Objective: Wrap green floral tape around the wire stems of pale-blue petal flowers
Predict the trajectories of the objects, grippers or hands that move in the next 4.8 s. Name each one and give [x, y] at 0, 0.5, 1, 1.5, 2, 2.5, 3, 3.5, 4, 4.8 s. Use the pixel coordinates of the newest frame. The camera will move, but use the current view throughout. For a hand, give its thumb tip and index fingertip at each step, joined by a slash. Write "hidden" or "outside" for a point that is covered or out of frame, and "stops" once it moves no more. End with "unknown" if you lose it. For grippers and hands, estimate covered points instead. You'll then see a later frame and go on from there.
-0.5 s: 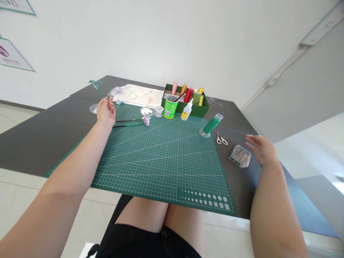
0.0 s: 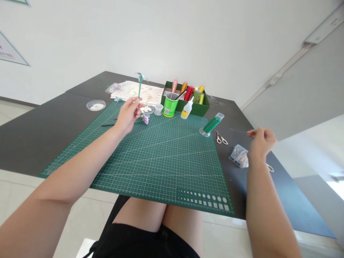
pale-blue petal flower on green wire stem: [140, 86] [186, 131] [190, 134] [186, 130] [182, 131] [185, 148] [192, 162] [194, 169] [198, 168] [198, 159]
left hand: [141, 99]/[141, 101] [179, 143]/[179, 145] [182, 146]/[181, 149] [180, 142]/[179, 145] [172, 136]/[172, 139] [172, 147]/[172, 150] [177, 157]/[177, 160] [178, 164]/[178, 167] [180, 164]/[179, 166] [182, 161]/[178, 162]
right hand: [255, 130]/[251, 132] [177, 154]/[170, 141] [185, 153]/[179, 131] [178, 148]/[170, 139] [181, 146]/[177, 148] [190, 145]/[182, 146] [193, 146]/[181, 142] [192, 146]/[181, 141] [193, 143]/[182, 140] [194, 142]/[183, 139]

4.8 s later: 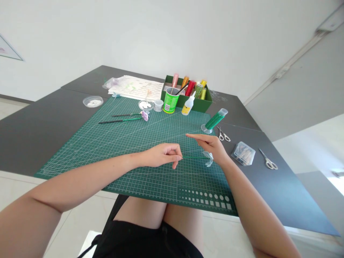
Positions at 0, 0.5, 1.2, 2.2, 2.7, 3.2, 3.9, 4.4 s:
pale-blue petal flower on green wire stem: [199, 158] [186, 130] [163, 105] [179, 119] [185, 125] [184, 146] [200, 176] [201, 174]
left hand: [183, 159]/[178, 161] [173, 136]/[170, 140] [156, 117]/[157, 119] [170, 128]/[168, 130] [176, 136]/[174, 137] [176, 147]/[174, 150] [182, 172]/[181, 174] [182, 169]/[180, 171]
right hand: [195, 140]/[184, 136] [188, 149]/[179, 151] [205, 134]/[201, 138] [197, 131]/[194, 126] [181, 139]/[177, 141] [189, 143]/[184, 147] [194, 136]/[187, 134] [192, 135]/[187, 134]

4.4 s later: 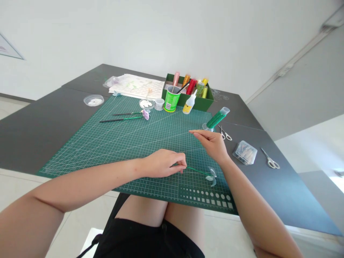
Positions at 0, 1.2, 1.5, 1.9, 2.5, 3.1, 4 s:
pale-blue petal flower on green wire stem: [202, 173] [187, 123] [179, 121] [188, 144] [200, 172] [203, 148] [186, 128]
left hand: [183, 168]/[181, 170] [173, 133]/[171, 135] [169, 129]/[167, 132] [176, 147]/[174, 149] [185, 169]/[181, 170] [186, 153]/[180, 156] [175, 135]/[172, 139]
right hand: [194, 134]/[188, 133] [184, 150]/[180, 151] [186, 161]/[181, 162] [196, 163]/[188, 162] [193, 138]/[187, 136] [186, 145]/[181, 145] [186, 155]/[181, 155]

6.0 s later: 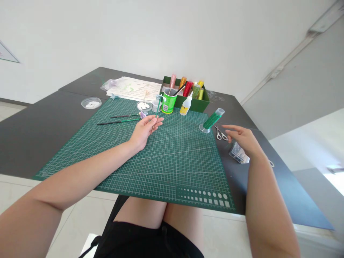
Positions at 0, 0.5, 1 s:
pale-blue petal flower on green wire stem: [159, 107] [178, 120] [181, 126]
left hand: [157, 119]/[158, 118] [173, 132]/[170, 133] [173, 137]/[172, 138]
right hand: [225, 131]/[221, 127] [225, 126]/[221, 123] [178, 148]/[174, 140]

